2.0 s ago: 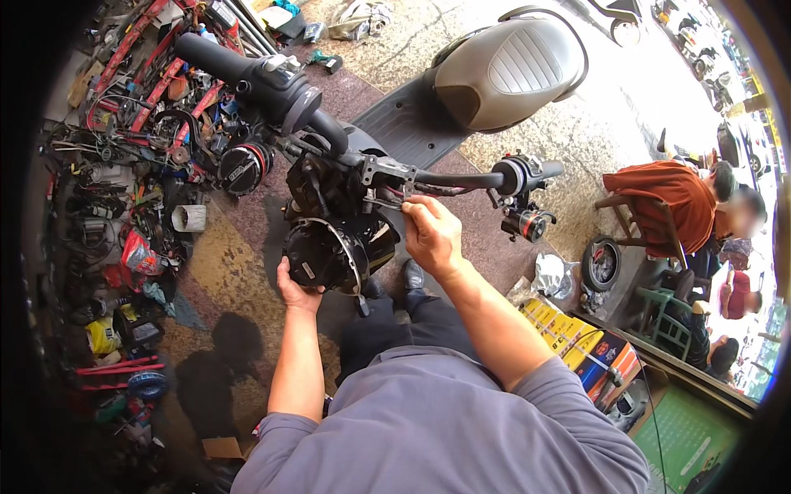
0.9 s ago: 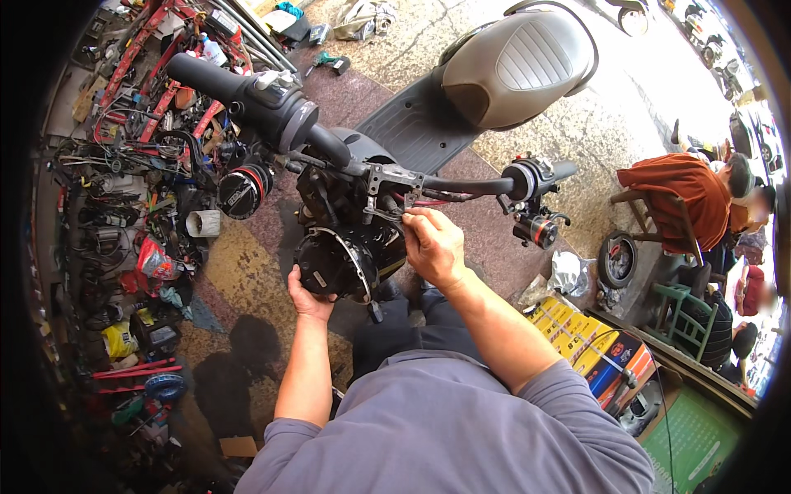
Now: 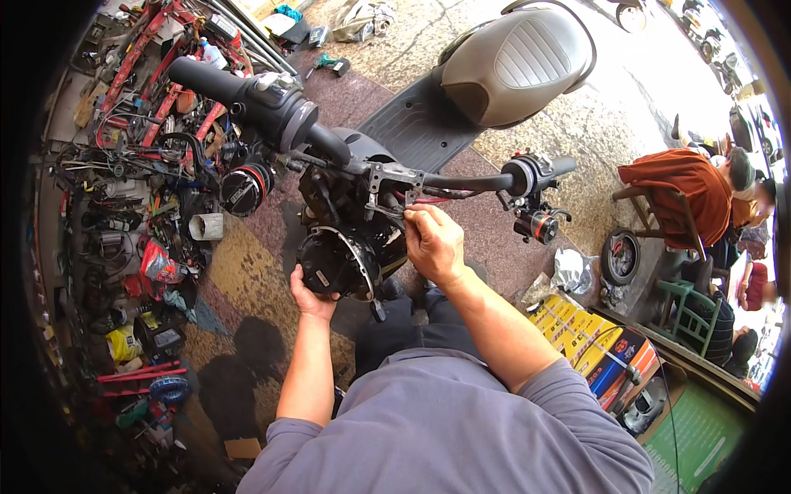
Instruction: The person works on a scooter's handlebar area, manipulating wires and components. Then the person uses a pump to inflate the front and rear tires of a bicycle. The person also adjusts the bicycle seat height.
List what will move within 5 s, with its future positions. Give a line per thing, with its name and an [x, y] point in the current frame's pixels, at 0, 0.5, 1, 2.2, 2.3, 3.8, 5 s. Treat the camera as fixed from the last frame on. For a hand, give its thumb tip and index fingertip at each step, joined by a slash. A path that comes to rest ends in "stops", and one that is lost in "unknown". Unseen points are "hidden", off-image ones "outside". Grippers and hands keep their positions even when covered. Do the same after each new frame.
curved black metal bracket: [391, 215] [394, 216] [394, 215] [447, 181] [446, 182] [439, 240] [421, 283]
right hand: [408, 221]/[410, 217] [412, 222]/[413, 215] [411, 221]/[413, 218] [466, 205]/[460, 192] [468, 206]/[462, 193] [465, 233]/[456, 231] [436, 262]/[429, 262]

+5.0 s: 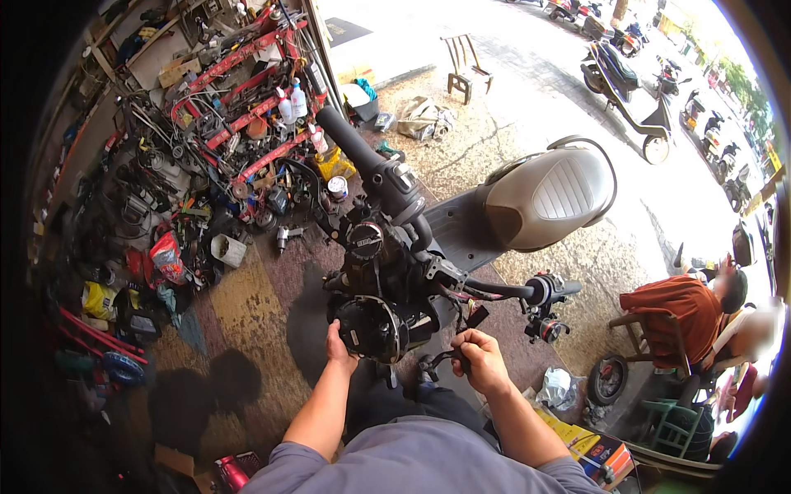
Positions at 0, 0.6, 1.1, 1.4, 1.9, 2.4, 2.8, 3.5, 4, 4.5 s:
round black headlight housing: [374, 329] [376, 329] [368, 329] [365, 330] [381, 342] [388, 342] [377, 327] [377, 325] [392, 340] [392, 336]
curved black metal bracket: [444, 358] [433, 371] hidden hidden hidden hidden hidden hidden hidden hidden
left hand: [336, 319]/[354, 314] [361, 332]/[347, 326] [344, 334]/[329, 329] [338, 336]/[324, 332] [358, 351]/[345, 348] [363, 350]/[360, 346] [356, 348]/[353, 340] [357, 338]/[355, 335] [370, 350]/[363, 339] [358, 331]/[353, 319]
right hand: [460, 344]/[454, 343] [437, 354]/[437, 353] [402, 357]/[432, 324] [393, 358]/[427, 321] [418, 362]/[438, 325] [407, 371]/[433, 334] [453, 421]/[457, 417] [469, 431]/[475, 426] [421, 370]/[434, 351] [417, 356]/[439, 329]

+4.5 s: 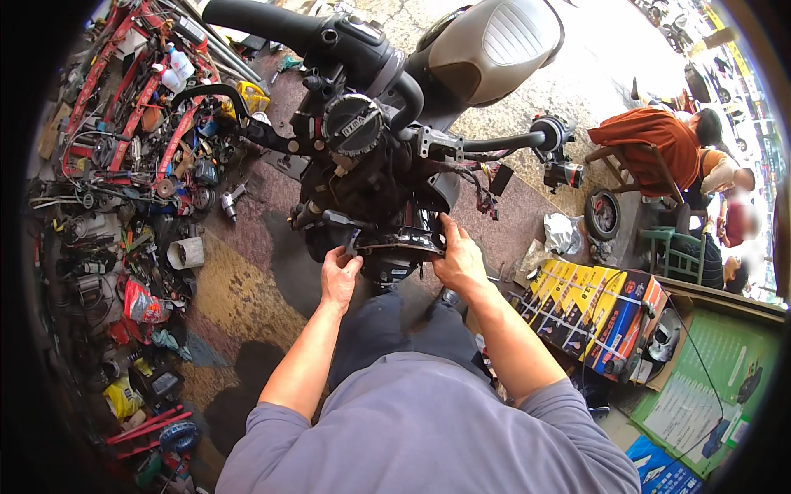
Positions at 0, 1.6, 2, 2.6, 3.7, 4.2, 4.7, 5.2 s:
round black headlight housing: [398, 245] [393, 232] [393, 239] [381, 238] [390, 237] [390, 232] [389, 235] [400, 236]
left hand: [358, 257]/[344, 247] [380, 190]/[375, 185] [384, 187]/[384, 190] [388, 188]/[384, 193] [380, 172]/[386, 188] [367, 169]/[372, 168] [378, 169]/[380, 173] [386, 212]/[372, 198]
right hand: [436, 254]/[446, 214] [434, 260]/[439, 241] [431, 265]/[436, 244] [409, 271]/[423, 237] [424, 264]/[432, 225] [427, 255]/[434, 228] [421, 256]/[428, 230] [425, 259]/[435, 227]

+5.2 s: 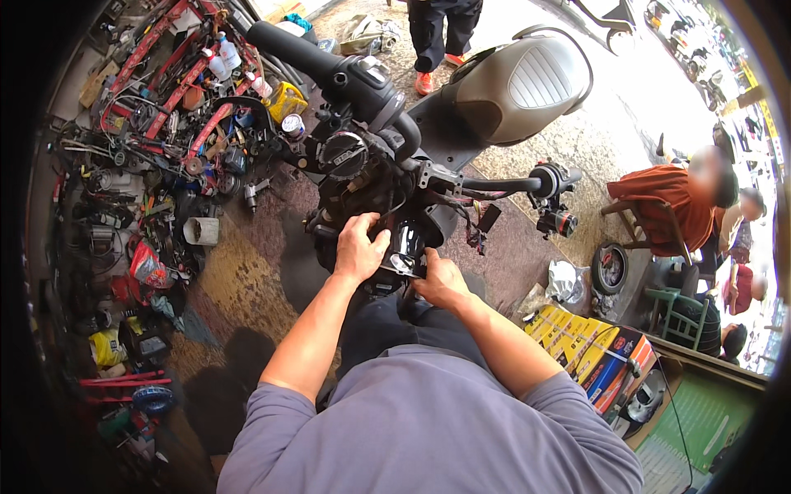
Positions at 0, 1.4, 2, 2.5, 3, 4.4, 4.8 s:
round black headlight housing: [395, 256] [373, 257] stops
wiring harness with connectors: [481, 224] [446, 236] [410, 275] [422, 280] [419, 280] [427, 271] [442, 270]
left hand: [385, 231]/[376, 216] [434, 207]/[443, 215] [408, 246]/[415, 253] [419, 265]/[429, 277] [409, 267]/[408, 264] [410, 226]/[411, 229] [429, 244]/[428, 238]
right hand: [415, 280]/[430, 254] [445, 254]/[451, 234] [429, 247]/[424, 250] [399, 231]/[401, 244] [406, 250]/[414, 254] [424, 295]/[436, 274] [448, 272]/[449, 255]

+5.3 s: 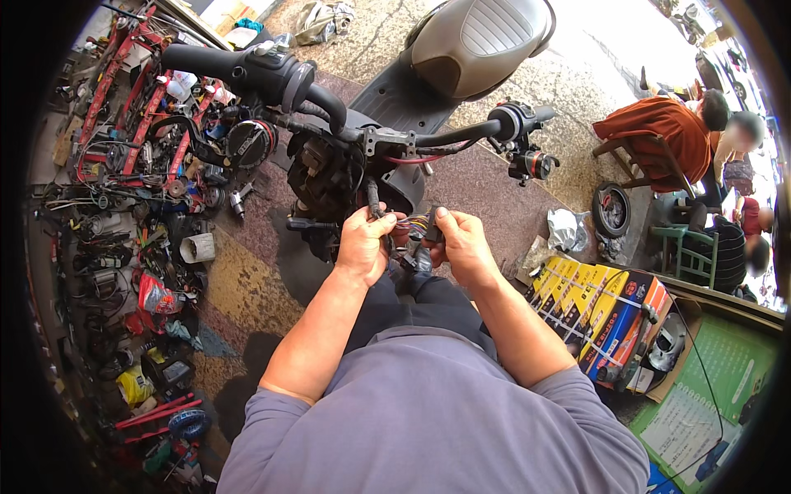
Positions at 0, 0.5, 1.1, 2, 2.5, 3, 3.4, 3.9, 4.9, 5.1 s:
wiring harness with connectors: [414, 231] [415, 231] [416, 235] [413, 208] [400, 177] [380, 162] [382, 187] [393, 188] [402, 165] [400, 163]
left hand: [391, 215]/[390, 206] [392, 228]/[384, 197] [394, 229]/[395, 216] [407, 212]/[406, 205] [405, 186]/[401, 192] [389, 163]/[394, 171] [378, 153]/[383, 163] [391, 155]/[393, 166] [398, 161]/[400, 156] [400, 155]/[399, 153]
right hand: [437, 209]/[429, 228] [442, 214]/[434, 216] [435, 238]/[437, 231] [421, 219]/[424, 184] [397, 167]/[415, 165] [390, 150]/[399, 146] [394, 238]/[391, 214] [417, 198]/[403, 198] [410, 169]/[412, 167] [407, 175]/[405, 179]

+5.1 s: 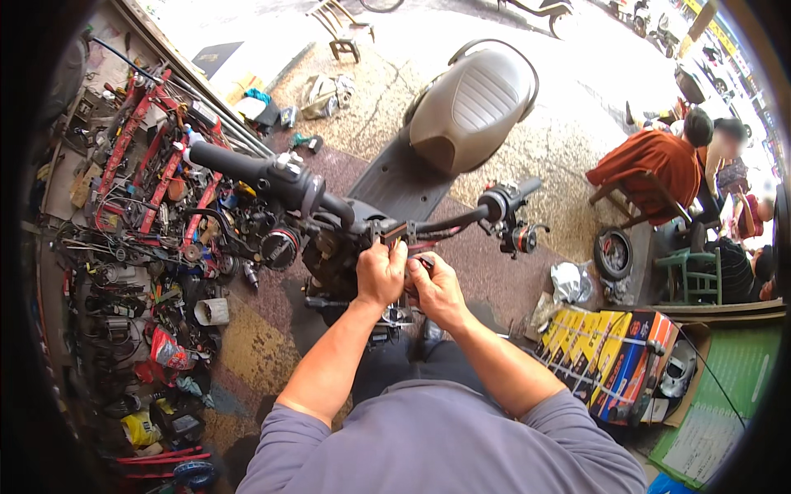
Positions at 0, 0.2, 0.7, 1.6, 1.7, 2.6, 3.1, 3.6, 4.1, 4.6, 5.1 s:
left hand: [403, 244]/[401, 241] [408, 249]/[408, 251] [404, 250]/[409, 254] [412, 252]/[412, 257] [411, 252]/[409, 258] [417, 262]/[413, 267] [415, 252]/[409, 255] [409, 255]/[406, 257] [409, 256]/[406, 265] [408, 254]/[410, 253] [405, 256]/[407, 248]
right hand: [409, 262]/[408, 265] [415, 247]/[418, 248] [389, 250]/[411, 218] [406, 250]/[419, 241] [409, 252]/[417, 239] [403, 254]/[420, 247] [400, 253]/[415, 245] [402, 245]/[418, 237] [405, 253]/[413, 240] [412, 247]/[413, 234] [415, 248]/[418, 238]

